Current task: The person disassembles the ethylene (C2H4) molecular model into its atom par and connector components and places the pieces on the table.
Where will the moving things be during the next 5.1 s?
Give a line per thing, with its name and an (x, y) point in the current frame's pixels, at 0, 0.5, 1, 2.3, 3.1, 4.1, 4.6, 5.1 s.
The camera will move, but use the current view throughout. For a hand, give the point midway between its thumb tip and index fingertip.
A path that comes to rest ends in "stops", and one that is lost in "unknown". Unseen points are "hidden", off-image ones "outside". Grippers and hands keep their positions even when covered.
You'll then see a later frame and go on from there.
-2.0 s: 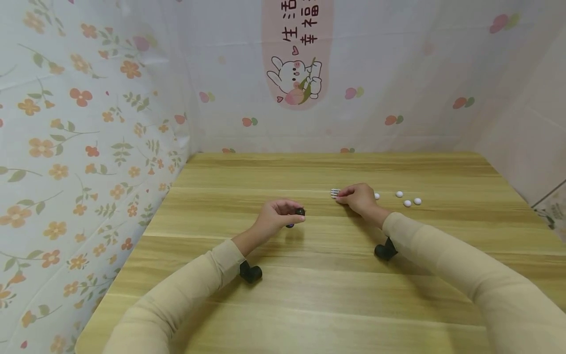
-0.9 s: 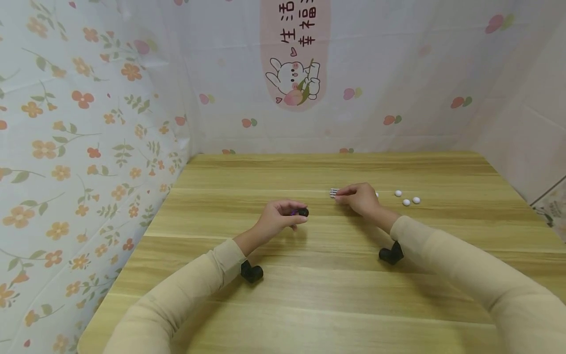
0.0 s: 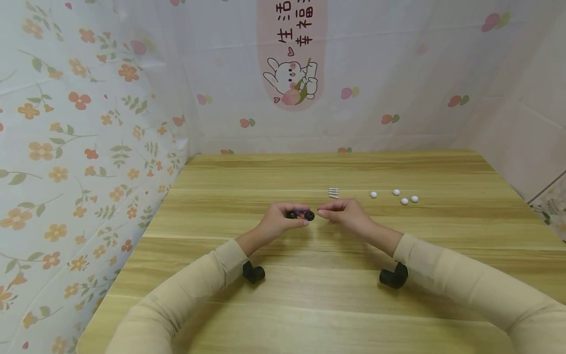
black atom ball: (310, 215) (312, 216) (315, 217) (315, 217) (316, 215) (321, 215) stops

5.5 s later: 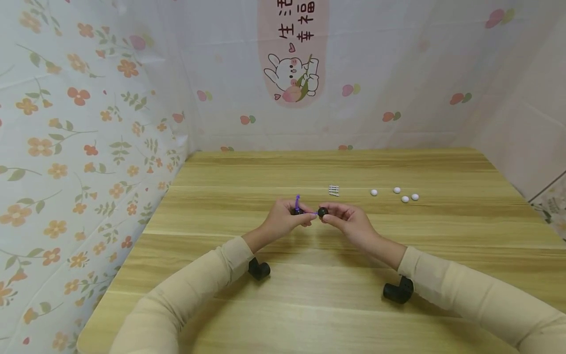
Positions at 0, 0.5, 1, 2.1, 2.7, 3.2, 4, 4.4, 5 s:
black atom ball: (322, 212) (326, 214) hidden (389, 204) (389, 208) (387, 208) stops
purple bond connector: (297, 202) (300, 204) (288, 201) (290, 203) (291, 204) (291, 204) (293, 205) (297, 207) (307, 209)
purple bond connector: (310, 214) (313, 214) (303, 213) (305, 214) (305, 216) (305, 215) (308, 218) (312, 222) (318, 227)

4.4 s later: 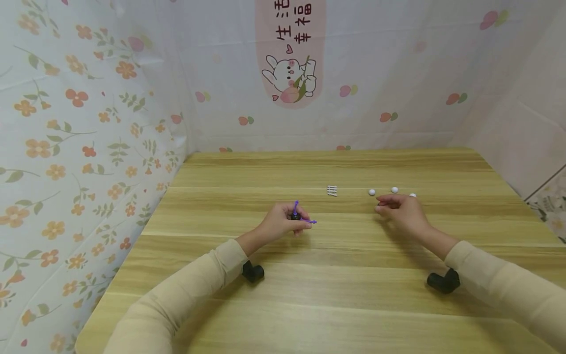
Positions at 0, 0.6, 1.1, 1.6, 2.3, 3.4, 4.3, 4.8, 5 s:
black atom ball: (295, 216) (302, 219) (308, 223) (305, 218) (306, 212) (291, 208) (295, 210) (299, 209) (301, 209)
purple bond connector: (295, 207) (305, 209) (312, 214) (312, 213) (319, 209) (335, 208) (323, 211) stops
purple bond connector: (310, 222) (316, 226) (322, 232) (317, 232) (311, 225) (301, 216) (305, 217) (305, 220) (302, 223)
left hand: (312, 225) (320, 226) (325, 232) (321, 227) (315, 215) (298, 211) (300, 212) (303, 213) (306, 213)
right hand: (381, 204) (344, 208) (319, 210) (319, 210) (326, 210) (344, 210) (332, 213) stops

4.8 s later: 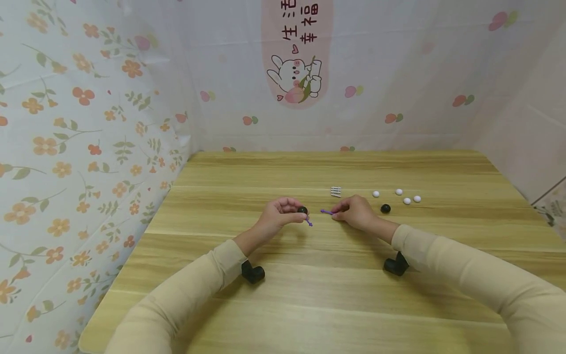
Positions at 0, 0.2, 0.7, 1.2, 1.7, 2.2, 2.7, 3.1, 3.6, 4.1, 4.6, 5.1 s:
black atom ball: (302, 210) (304, 211) (310, 213) (314, 215) (320, 216) (322, 217) (323, 217) (325, 218) (327, 217) (355, 210) (371, 208) (393, 205)
purple bond connector: (309, 221) (306, 224) (302, 226) (306, 223) (310, 220) (314, 217) (316, 217) (317, 217) (319, 217) (304, 209) (312, 211) (315, 214)
left hand: (307, 214) (309, 214) (313, 216) (317, 216) (320, 219) (320, 219) (320, 219) (320, 219) (323, 220) (308, 211) (316, 214) (317, 214)
right hand: (336, 215) (336, 214) (332, 210) (325, 213) (323, 218) (323, 219) (324, 220) (326, 219) (329, 219) (358, 211) (373, 208) (395, 205)

